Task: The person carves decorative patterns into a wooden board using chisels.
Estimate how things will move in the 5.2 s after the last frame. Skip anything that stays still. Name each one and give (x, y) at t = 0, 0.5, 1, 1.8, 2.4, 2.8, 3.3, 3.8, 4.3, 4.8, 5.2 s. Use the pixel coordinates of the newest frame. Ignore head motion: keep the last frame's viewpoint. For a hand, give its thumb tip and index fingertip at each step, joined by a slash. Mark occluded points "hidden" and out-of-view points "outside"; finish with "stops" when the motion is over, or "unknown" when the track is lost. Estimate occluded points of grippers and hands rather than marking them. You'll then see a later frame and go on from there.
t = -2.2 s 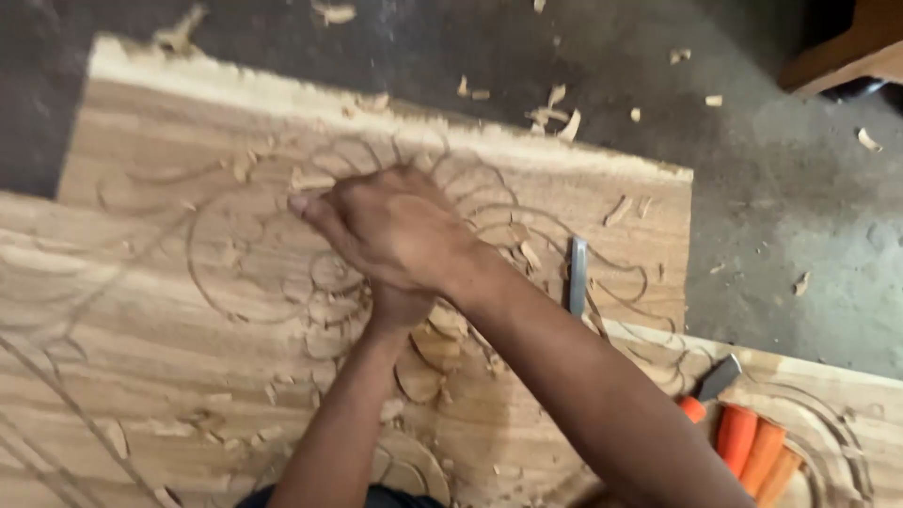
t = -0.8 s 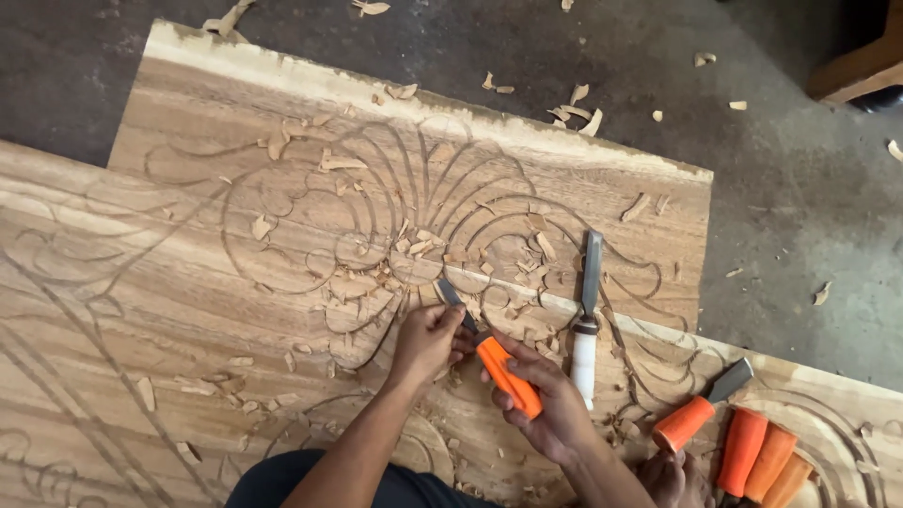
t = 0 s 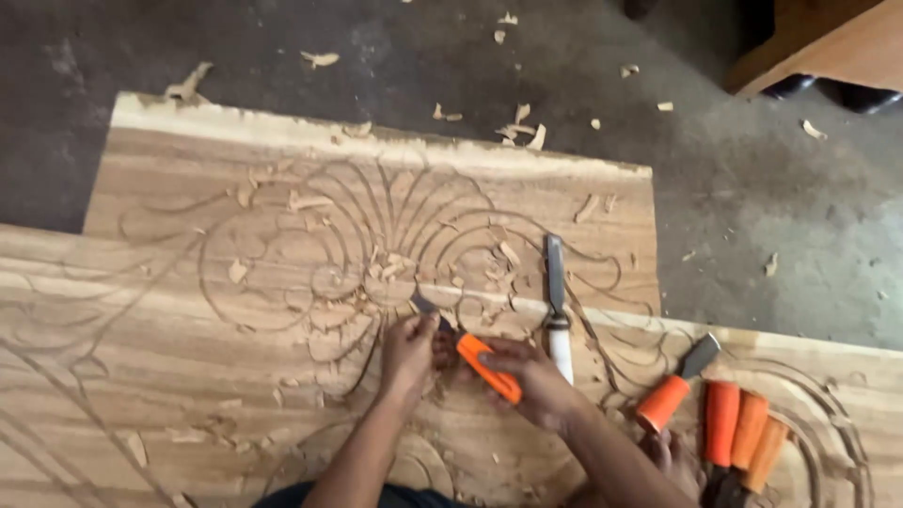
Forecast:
narrow chisel with bright orange handle: (468, 347) (475, 359) (345, 272) (389, 274) (387, 281) (385, 286) (472, 364) (455, 372) (455, 372) (451, 361) (432, 371)
left hand: (434, 316)/(442, 326) (458, 365)/(493, 324) (385, 276)/(388, 275) (426, 269)/(413, 280) (442, 261)/(441, 236) (439, 293)/(420, 293) (458, 348)/(453, 353) (432, 343)/(435, 359) (429, 340)/(435, 356) (424, 327)/(431, 342) (407, 344)/(419, 357)
right hand: (485, 354)/(471, 341) (479, 389)/(480, 355) (453, 375)/(441, 376) (491, 347)/(480, 339) (360, 235)/(357, 239) (526, 269)/(496, 268) (478, 405)/(478, 354) (472, 392)/(460, 357) (466, 386)/(455, 353) (467, 371)/(453, 340) (457, 399)/(439, 358)

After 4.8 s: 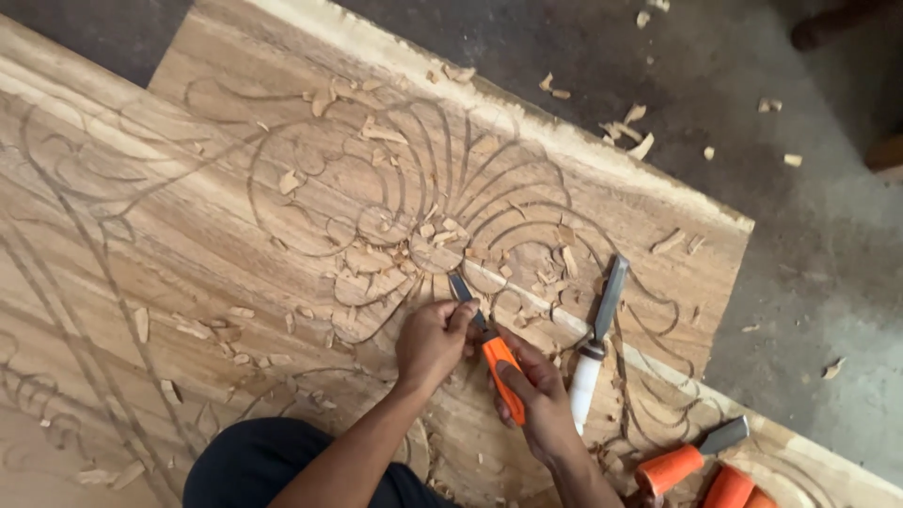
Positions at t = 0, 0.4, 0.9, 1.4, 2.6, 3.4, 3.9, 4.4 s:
narrow chisel with bright orange handle: (490, 346) (469, 350) (554, 355) (467, 374) (468, 367) (464, 365) (380, 274) (388, 272)
wide chisel with white handle: (594, 344) (594, 344) (594, 344) (594, 344) (594, 344) (594, 344) (590, 333) (469, 374)
left hand: (474, 302)/(475, 318) (453, 314)/(459, 330) (441, 329)/(458, 279) (475, 332)/(457, 346) (473, 321)/(463, 330) (467, 322)/(465, 329) (379, 225)/(373, 221) (475, 338)/(465, 349)
right hand: (504, 362)/(498, 324) (486, 387)/(479, 339) (549, 385)/(560, 345) (464, 403)/(477, 367) (459, 392)/(475, 359) (455, 391)/(472, 361) (564, 369)/(605, 344) (469, 425)/(496, 382)

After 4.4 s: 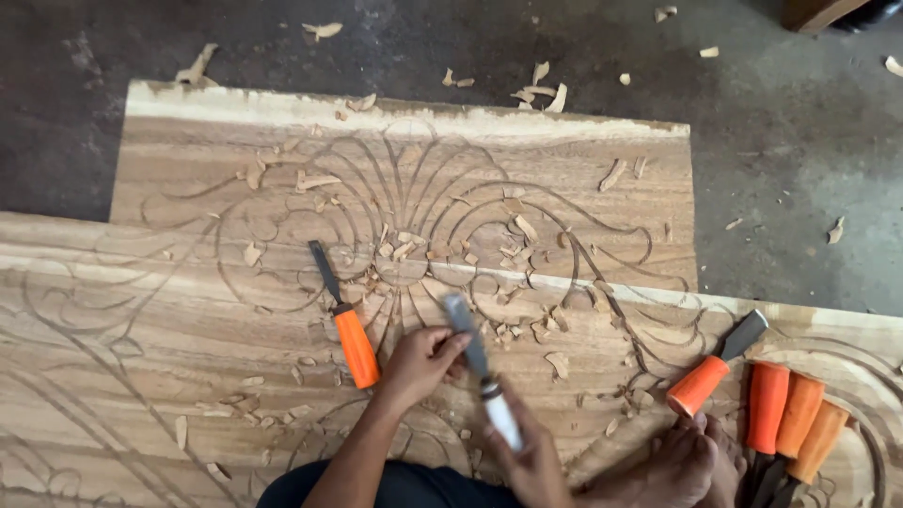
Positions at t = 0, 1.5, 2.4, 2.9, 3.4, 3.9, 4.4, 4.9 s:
wide chisel with white handle: (484, 378) (466, 391) (456, 381) (451, 385) (446, 394) (437, 387) (421, 371) (474, 356)
left hand: (468, 343)/(465, 356) (451, 331)/(453, 347) (444, 327)/(449, 339) (443, 327)/(448, 338) (443, 332)/(445, 348) (438, 328)/(440, 344) (433, 310)/(436, 321) (422, 320)/(437, 310)
right hand: (492, 427)/(506, 377) (470, 438)/(482, 395) (458, 434)/(470, 389) (446, 438)/(462, 389) (434, 445)/(457, 398) (420, 444)/(448, 396) (389, 413)/(423, 374) (457, 431)/(476, 384)

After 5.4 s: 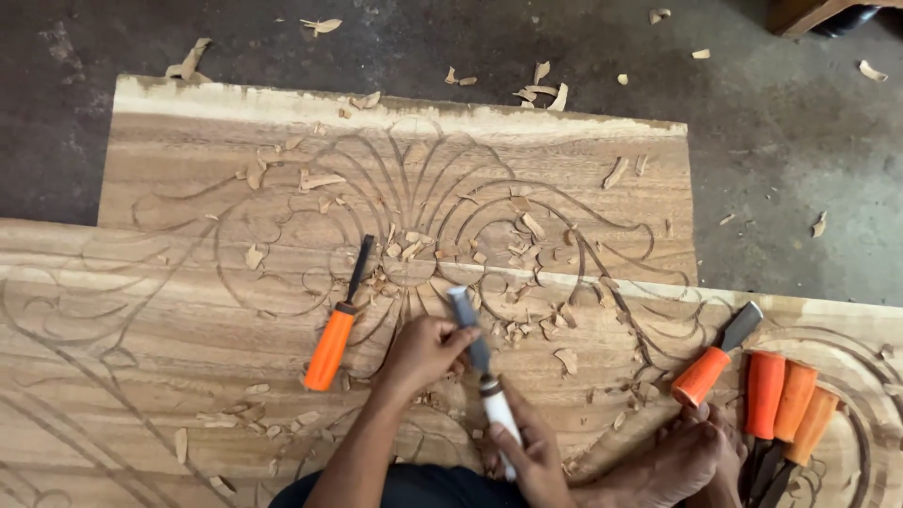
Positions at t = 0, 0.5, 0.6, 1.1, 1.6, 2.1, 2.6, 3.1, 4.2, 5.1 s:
wide chisel with white handle: (487, 378) (488, 377) (486, 378) (461, 370) (436, 376) (484, 377) (482, 374) (498, 382) (479, 384) (479, 390)
left hand: (478, 343)/(471, 360) (470, 330)/(465, 349) (470, 331)/(464, 349) (451, 317)/(453, 334) (427, 307)/(434, 313) (475, 321)/(468, 342) (474, 324)/(472, 340) (504, 341)/(489, 347) (453, 362)/(445, 350) (492, 453)/(468, 411)
right hand: (500, 424)/(508, 375) (500, 422)/(500, 380) (496, 424)/(498, 382) (460, 418)/(470, 377) (445, 426)/(468, 392) (489, 421)/(499, 375) (485, 429)/(501, 385) (510, 427)/(514, 384) (485, 414)/(471, 396) (497, 418)/(471, 406)

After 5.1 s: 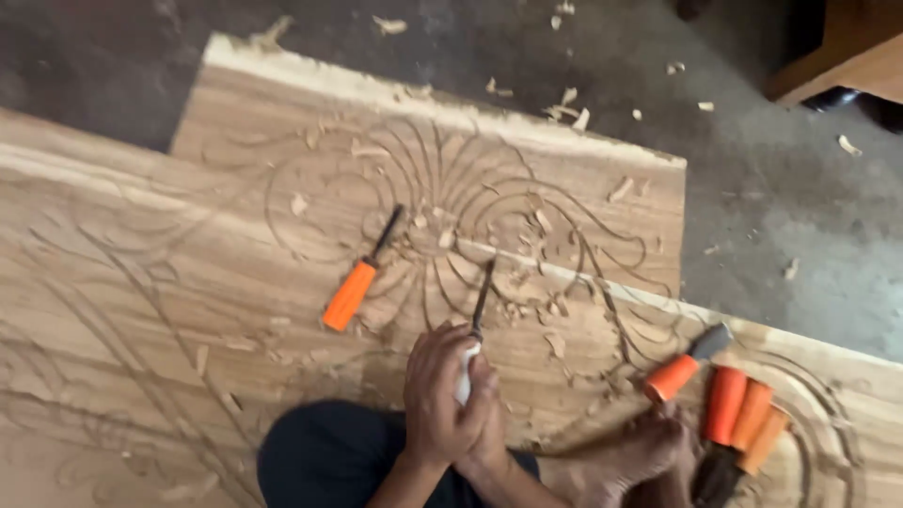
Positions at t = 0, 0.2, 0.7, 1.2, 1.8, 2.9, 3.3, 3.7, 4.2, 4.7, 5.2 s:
narrow chisel with bright orange handle: (365, 267) (365, 267) (365, 267) (365, 267) (365, 267) (365, 267) (348, 261) (339, 252) (455, 193) (523, 243) (487, 251)
wide chisel with white handle: (473, 336) (427, 376) (489, 356) (498, 356) (493, 342) (520, 332) (575, 305) (571, 298) stops
left hand: (480, 376)/(463, 342) (485, 447)/(478, 425) (486, 310)/(487, 327) (493, 305)/(495, 324) (482, 284)/(484, 310) (463, 292)/(467, 274) (344, 316)/(323, 263) (367, 228)/(331, 212) (486, 181)/(477, 182) (555, 246)/(542, 225) (520, 265)/(512, 242)
right hand: (482, 376)/(460, 365) (464, 395)/(436, 379) (515, 370)/(490, 365) (527, 364)/(502, 362) (526, 356)/(506, 356) (513, 365)/(524, 332) (548, 331)/(576, 302) (467, 299)/(467, 273) (517, 311)/(510, 299) (595, 264)/(587, 254) (553, 165)/(521, 152)

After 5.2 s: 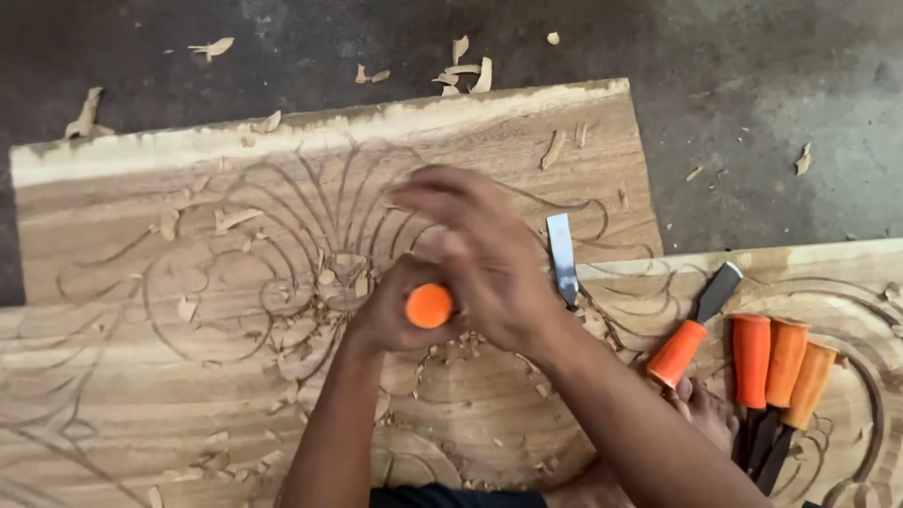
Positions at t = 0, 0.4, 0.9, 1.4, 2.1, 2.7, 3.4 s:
narrow chisel with bright orange handle: (429, 303) (408, 241) (386, 251) (441, 292) (500, 336) (460, 369) (526, 358)
left hand: (471, 319)/(454, 292) (449, 283)/(438, 223) (431, 242)/(416, 244) (490, 284)/(475, 234) (495, 437)/(508, 396) (432, 318)/(444, 334) (442, 343)/(421, 302)
right hand: (450, 231)/(408, 207) (569, 266)/(545, 258) (554, 274)/(536, 262) (345, 227)/(349, 218) (522, 347)/(492, 336) (480, 370)/(456, 352) (505, 384)/(500, 337)

